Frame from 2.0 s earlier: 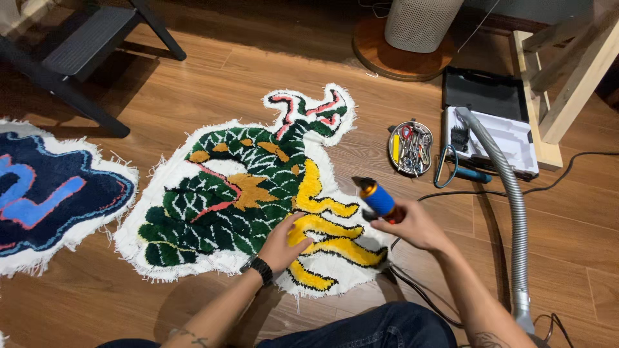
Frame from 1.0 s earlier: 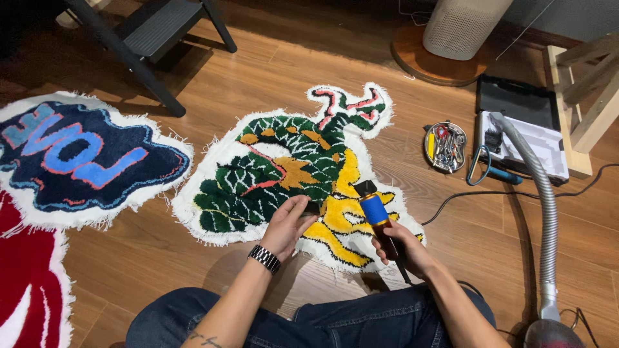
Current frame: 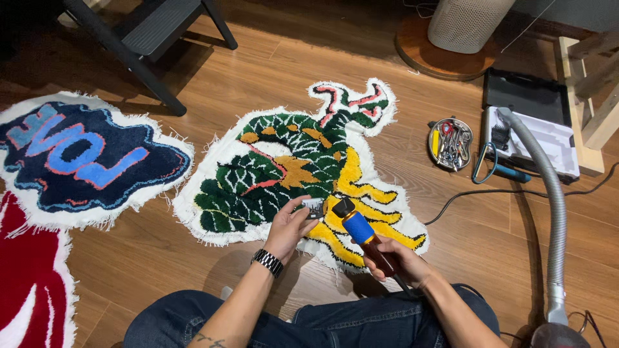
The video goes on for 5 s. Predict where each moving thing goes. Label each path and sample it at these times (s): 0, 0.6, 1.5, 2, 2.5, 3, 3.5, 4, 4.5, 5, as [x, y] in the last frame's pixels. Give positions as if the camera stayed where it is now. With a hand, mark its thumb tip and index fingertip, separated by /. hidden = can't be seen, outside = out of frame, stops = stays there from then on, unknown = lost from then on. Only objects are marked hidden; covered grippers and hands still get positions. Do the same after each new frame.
corded electric clipper with blue grip: [360, 230] [375, 236] [385, 238] [392, 241] [393, 243] [390, 243] [394, 243] stops
detachable clipper blade head: [312, 209] [335, 204] [371, 216] [380, 218] [385, 220] [379, 221] [380, 221] [380, 219] stops
left hand: [309, 210]/[311, 198] [330, 213]/[332, 195] [378, 235]/[368, 200] [386, 237]/[379, 200] [394, 240]/[386, 204] [387, 236]/[374, 205] [390, 237]/[377, 204] stops
right hand: [376, 248]/[354, 244] [393, 242]/[371, 249] [386, 253]/[368, 233] [395, 257]/[376, 236] [396, 260]/[377, 241] [396, 255]/[374, 243] [401, 255]/[377, 240] stops

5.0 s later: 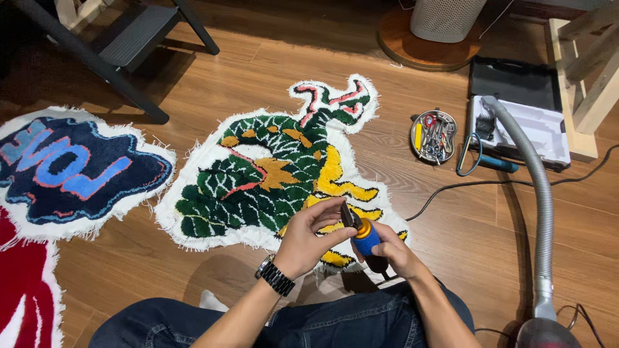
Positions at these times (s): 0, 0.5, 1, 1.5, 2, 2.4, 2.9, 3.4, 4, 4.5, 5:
corded electric clipper with blue grip: [368, 242] [366, 242] [366, 241] [371, 232] [358, 215] [333, 210] [317, 213] [313, 218] [306, 221] [299, 207] [301, 203]
detachable clipper blade head: [347, 215] [346, 217] [347, 216] [351, 207] [343, 190] [334, 167] [315, 172] [317, 182] [313, 185] [322, 175] [333, 172]
left hand: [356, 234]/[344, 200] [355, 235]/[343, 202] [352, 232]/[346, 201] [362, 221]/[347, 196] [352, 203]/[326, 173] [330, 187]/[330, 167] [302, 186]/[310, 164] [305, 193]/[318, 178] [301, 196]/[316, 183] [312, 199]/[311, 164] [317, 211]/[311, 171]
right hand: [373, 255]/[351, 239] [368, 257]/[354, 250] [371, 251]/[354, 238] [353, 237]/[354, 219] [342, 203]/[351, 190] [335, 166]/[326, 170] [319, 178]/[312, 179] [322, 166]/[320, 160] [344, 142]/[331, 161] [315, 192]/[326, 156] [334, 195]/[337, 155]

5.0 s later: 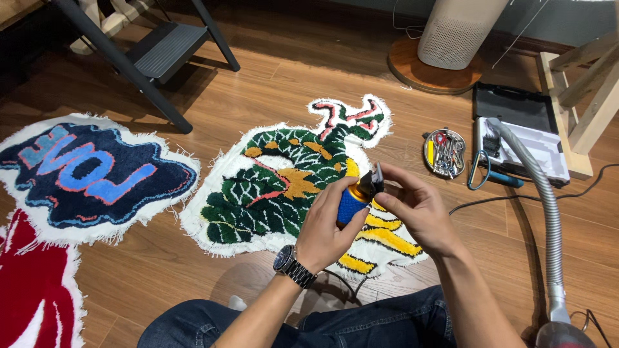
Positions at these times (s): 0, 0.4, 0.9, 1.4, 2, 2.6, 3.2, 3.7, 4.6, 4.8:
corded electric clipper with blue grip: [349, 206] [349, 204] [353, 210] [361, 209] [367, 214] [370, 215] [367, 215] [368, 218] [372, 226] [372, 227]
detachable clipper blade head: [376, 179] [374, 187] [377, 192] [385, 189] [389, 190] [392, 196] [402, 202] [401, 205] [396, 211] [393, 211]
left hand: [366, 213]/[358, 177] [366, 212]/[360, 179] [370, 216]/[366, 184] [376, 215]/[374, 182] [380, 218]/[379, 188] [384, 221]/[383, 190] [383, 221]/[382, 182] [384, 227]/[385, 189] [384, 232]/[390, 198] [384, 235]/[388, 197]
right hand: [378, 199]/[378, 163] [373, 212]/[379, 169] [374, 216]/[381, 172] [387, 211]/[393, 167] [390, 213]/[397, 173] [388, 221]/[397, 177] [395, 225]/[407, 180] [397, 229]/[408, 186] [397, 234]/[402, 191] [394, 230]/[399, 188]

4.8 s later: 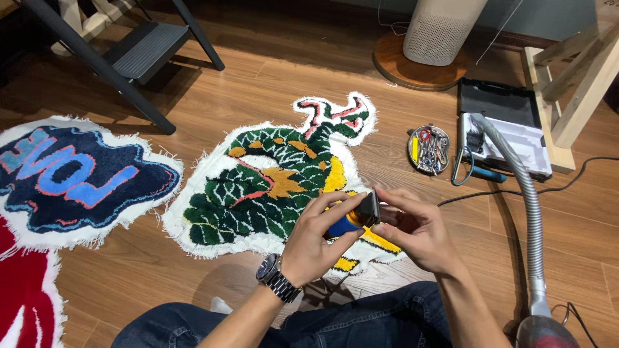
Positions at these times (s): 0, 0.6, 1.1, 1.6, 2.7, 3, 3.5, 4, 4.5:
corded electric clipper with blue grip: hidden hidden hidden [334, 171] [299, 199] [300, 176] stops
detachable clipper blade head: [370, 208] [362, 205] [360, 204] [360, 204] [369, 207] [353, 210] [338, 239] [348, 237] [357, 236]
left hand: [360, 232]/[363, 194] [355, 233]/[358, 197] [358, 225]/[357, 193] [354, 225]/[344, 213] [301, 222]/[289, 203] [346, 203]/[342, 200] [350, 238]/[342, 244] [370, 248]/[364, 241] [361, 236]/[356, 242]
right hand: [371, 228]/[376, 185] [363, 226]/[366, 188] [364, 218]/[367, 190] [364, 213]/[367, 191] [371, 213]/[368, 202] [357, 216]/[360, 208] [392, 243]/[405, 232] [398, 214]/[384, 218] [384, 253]/[382, 248]

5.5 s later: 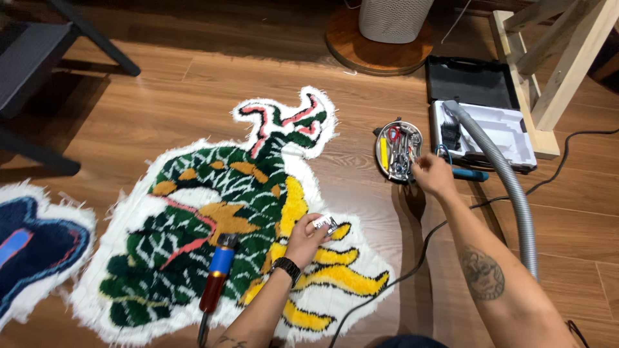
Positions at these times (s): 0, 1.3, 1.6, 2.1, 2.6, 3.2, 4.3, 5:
detachable clipper blade head: [325, 224] [279, 223] [263, 231] [258, 224] [266, 227] [268, 229] [273, 235] [275, 232]
round metal tray of tools: [399, 151] [399, 151] [399, 151] [399, 151] [399, 151] [399, 151] [409, 152] [391, 177]
left hand: [327, 227]/[324, 220] [280, 225]/[286, 215] [268, 236]/[274, 222] [263, 230]/[261, 216] [274, 230]/[274, 217] [275, 233]/[275, 219] [275, 233]/[279, 227] [276, 231]/[279, 225]
right hand: [411, 166]/[414, 163] [296, 246]/[292, 240] [278, 235]/[275, 229] [272, 229]/[271, 221] [280, 226]/[281, 221] [280, 227]/[279, 226] [392, 188]/[406, 173] [389, 197]/[388, 196]

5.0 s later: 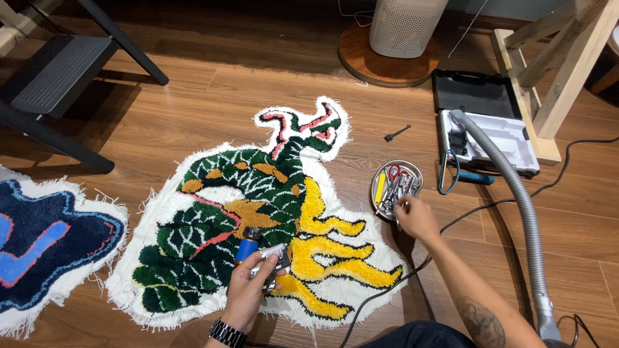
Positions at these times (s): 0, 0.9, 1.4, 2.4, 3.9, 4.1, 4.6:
detachable clipper blade head: [274, 258] [269, 261] [270, 260] [270, 261] [298, 239] [303, 233] [289, 266]
metal tweezers: hidden hidden hidden hidden [376, 208] [353, 227] [332, 256]
left hand: [274, 258]/[278, 249] [271, 257]/[273, 248] [273, 259]/[275, 251] [273, 259]/[275, 253] [303, 242]/[308, 226] [307, 237]/[313, 222] [290, 273]/[303, 245]
right hand: [395, 209]/[394, 209] [406, 190]/[401, 186] [423, 191]/[419, 192] [404, 192]/[412, 202] [364, 215]/[365, 198] [348, 243]/[345, 221] [321, 275]/[319, 253]

